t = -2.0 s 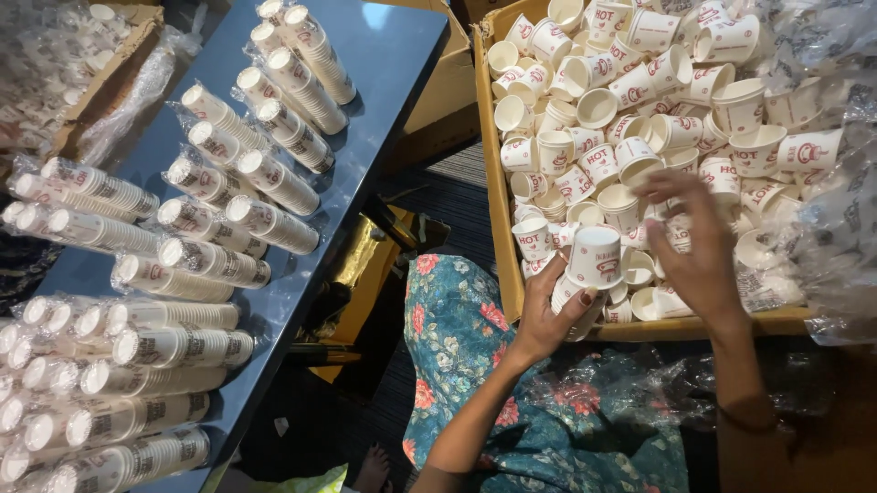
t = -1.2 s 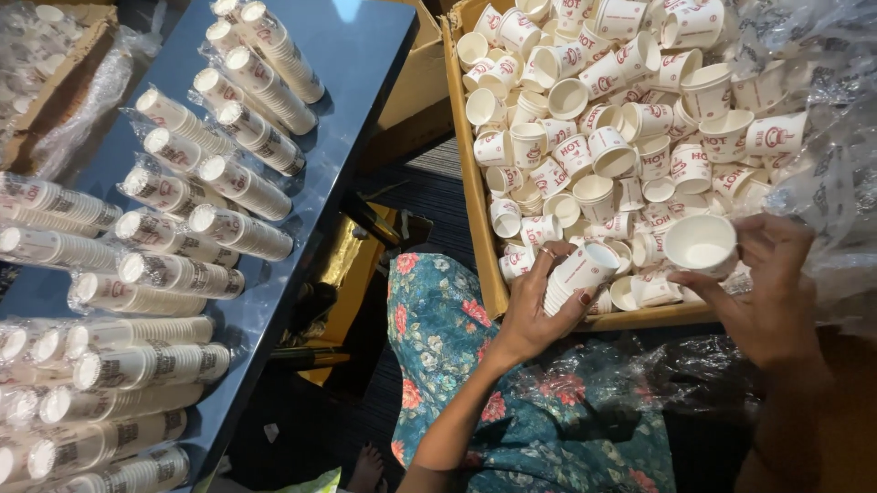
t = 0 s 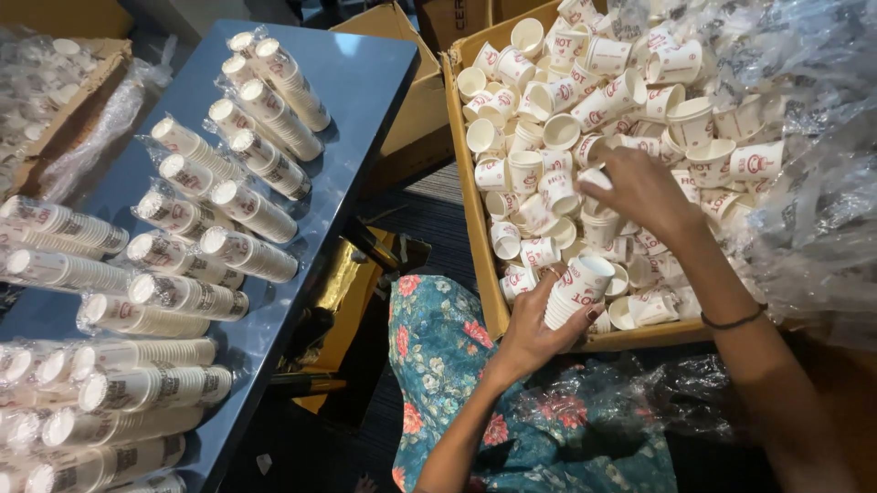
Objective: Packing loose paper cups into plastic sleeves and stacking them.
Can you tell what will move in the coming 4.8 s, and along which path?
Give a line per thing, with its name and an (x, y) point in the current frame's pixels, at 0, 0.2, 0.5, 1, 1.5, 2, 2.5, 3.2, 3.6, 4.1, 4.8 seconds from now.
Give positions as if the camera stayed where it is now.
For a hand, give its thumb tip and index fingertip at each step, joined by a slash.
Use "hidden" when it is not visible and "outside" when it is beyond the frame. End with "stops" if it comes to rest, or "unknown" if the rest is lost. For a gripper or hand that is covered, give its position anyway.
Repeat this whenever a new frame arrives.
white paper cup: (596, 185) (605, 191) (605, 252) hidden hidden hidden hidden hidden hidden hidden hidden
white paper cup: hidden hidden hidden (595, 219) (593, 220) (587, 259) hidden hidden hidden hidden hidden
few nested paper cups: hidden hidden hidden hidden hidden hidden (604, 236) (619, 244) (610, 258) hidden hidden
right hand: (580, 177)/(596, 158) (595, 193)/(601, 173) (620, 246)/(622, 225) (614, 241)/(612, 220) (598, 278)/(603, 245) (587, 279)/(582, 236) (610, 259)/(611, 238) (630, 246)/(620, 204) (626, 266)/(599, 219) (602, 270)/(576, 227) (579, 302)/(576, 288)

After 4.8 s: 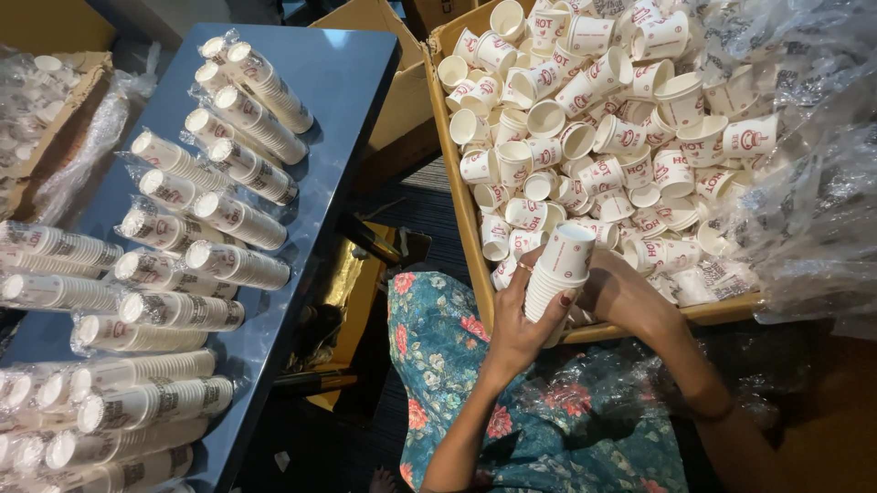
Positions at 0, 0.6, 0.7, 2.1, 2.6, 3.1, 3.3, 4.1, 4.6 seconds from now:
white paper cup: hidden hidden hidden (619, 211) (570, 242) hidden hidden hidden hidden
left hand: (571, 293)/(556, 250) (573, 287)/(560, 245) (573, 288)/(560, 247) (561, 294)/(546, 239) (529, 283)/(532, 250) (538, 287)/(530, 239) (534, 283)/(529, 236) stops
right hand: (569, 292)/(566, 277) (614, 215)/(623, 196) (607, 233)/(619, 219) (625, 198)/(625, 198) (550, 241)/(546, 216) (593, 260)/(578, 224) (593, 260)/(583, 239) (581, 212)/(555, 186) (633, 273)/(632, 236)

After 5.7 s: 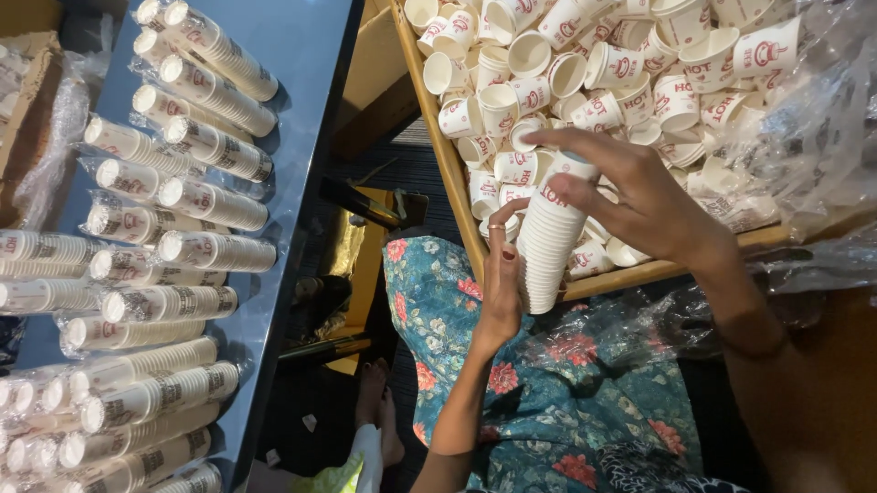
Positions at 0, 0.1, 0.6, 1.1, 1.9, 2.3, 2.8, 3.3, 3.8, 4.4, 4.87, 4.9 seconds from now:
tall stack of paper cups: (551, 233) (549, 224) (601, 228) (785, 349) (673, 391) (715, 382) (652, 391) (669, 384) (749, 358) (690, 279) (651, 256) (651, 255)
clear printed plastic sleeve: hidden hidden hidden (748, 203) (599, 167) (655, 222) (632, 230) (680, 230) (711, 229) (682, 247) (651, 256) (651, 255)
left hand: (512, 247)/(522, 201) (524, 243)/(523, 199) (567, 262)/(567, 195) (704, 279)/(718, 230) (614, 224)/(621, 204) (622, 284)/(623, 266) (603, 308)/(623, 294) (616, 296)/(630, 275) (624, 289)/(632, 274) (642, 343)/(662, 332) (638, 367)/(662, 357) (642, 372)/(667, 364)
right hand: (551, 193)/(527, 149) (560, 209)/(555, 144) (559, 321)/(613, 215) (765, 294)/(733, 258) (672, 312)/(651, 290) (656, 309)/(637, 290) (634, 314)/(616, 297) (656, 357)/(652, 314) (639, 382)/(670, 320) (689, 322)/(729, 317) (680, 319)/(709, 317) (681, 314)/(714, 314)

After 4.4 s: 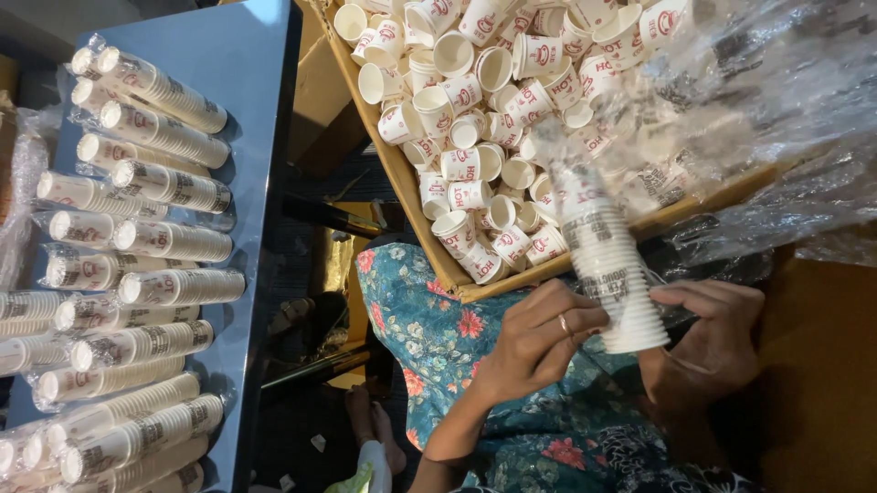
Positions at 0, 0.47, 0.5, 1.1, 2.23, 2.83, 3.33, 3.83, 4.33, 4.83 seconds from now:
tall stack of paper cups: (607, 263) (574, 244) (574, 244) (579, 247) (590, 257) (201, 306) (160, 335) (155, 340) stops
clear printed plastic sleeve: (596, 233) (574, 244) (574, 244) (579, 247) (590, 257) (201, 306) (160, 335) (155, 340) stops
left hand: (585, 329)/(600, 316) (587, 353)/(606, 341) (590, 358)/(611, 347) (598, 336)/(607, 276) (574, 358)/(562, 319) (295, 286)/(235, 296) (229, 312)/(185, 341) (297, 290)/(259, 309) (449, 88)/(435, 61) (522, 178)/(523, 154)
right hand: (629, 302)/(662, 293) (627, 300)/(650, 294) (627, 294)/(654, 291) (630, 304)/(639, 295) (669, 291)/(675, 293) unknown

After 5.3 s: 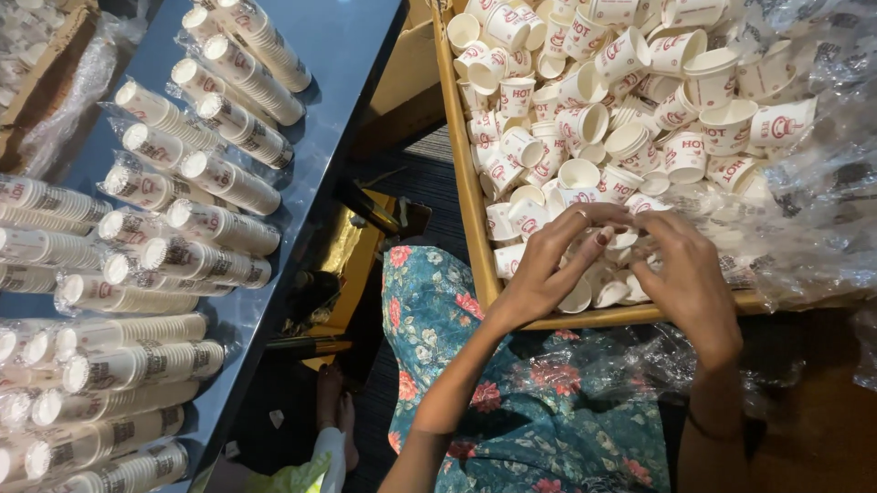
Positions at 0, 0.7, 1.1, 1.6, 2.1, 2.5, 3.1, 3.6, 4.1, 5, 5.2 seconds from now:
short stack of paper cups: (586, 219) (578, 242) (577, 244) (570, 223) (573, 245) (550, 234) (580, 254) (583, 257) (552, 249) (595, 264) (591, 260)
white paper cup: hidden (611, 220) (615, 229) (653, 250) (600, 253) hidden hidden hidden hidden hidden hidden
white paper cup: hidden hidden hidden hidden hidden hidden (614, 234) (593, 242) hidden hidden hidden
white paper cup: hidden hidden hidden hidden hidden hidden hidden hidden hidden (656, 230) (614, 243)
left hand: (598, 232)/(617, 214) (560, 240)/(581, 220) (557, 240)/(576, 223) (559, 238)/(577, 222) (595, 266)/(574, 191) (565, 235)/(547, 207) (598, 257)/(582, 222) (608, 271)/(561, 218) (572, 258)/(560, 227) (614, 280)/(593, 237) (613, 273)/(584, 245)
right hand: (632, 257)/(631, 222) (610, 253)/(617, 198) (613, 255)/(630, 208) (628, 249)/(671, 230) (586, 274)/(627, 228) (576, 277)/(598, 220) (600, 259)/(625, 209) (607, 277)/(611, 219) (587, 299)/(594, 249) (673, 224)/(695, 215) (639, 241)/(647, 235)

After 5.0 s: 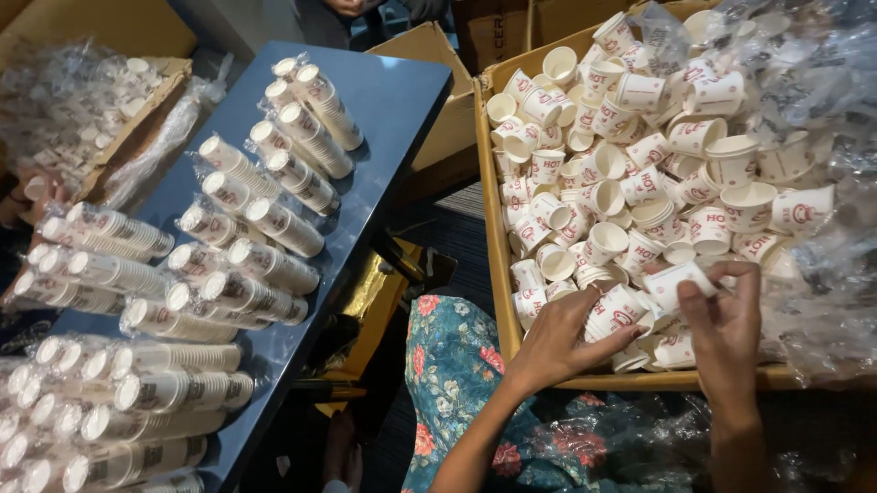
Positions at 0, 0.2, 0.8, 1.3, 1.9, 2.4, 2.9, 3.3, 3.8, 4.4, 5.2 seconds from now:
short stack of paper cups: (615, 315) (611, 310) (598, 305) (590, 294) (592, 312) (592, 312) (592, 298) (572, 291) (576, 289) (587, 298) (595, 292)
white paper cup: (677, 286) (635, 296) hidden hidden hidden hidden hidden hidden hidden hidden hidden
white paper cup: hidden hidden hidden hidden (706, 287) (645, 282) hidden hidden hidden hidden hidden
white paper cup: hidden hidden hidden hidden hidden hidden hidden (660, 292) (660, 292) (641, 284) (607, 280)
left hand: (633, 332)/(614, 289) (633, 325)/(605, 295) (627, 315)/(601, 278) (595, 303)/(581, 253) (608, 320)/(603, 277) (610, 323)/(588, 258) (604, 315)/(586, 275) (586, 295)/(572, 275) (589, 292)/(577, 273) (601, 299)/(593, 272) (612, 303)/(592, 272)
right hand: (694, 283)/(716, 275) (660, 296)/(668, 291) (634, 290)/(633, 270) (608, 342)/(616, 306) (680, 282)/(701, 267) (666, 286)/(677, 277) (647, 280)/(642, 268) (583, 350)/(581, 327) (599, 320)/(605, 291) (620, 306)/(654, 272) (608, 310)/(649, 253)

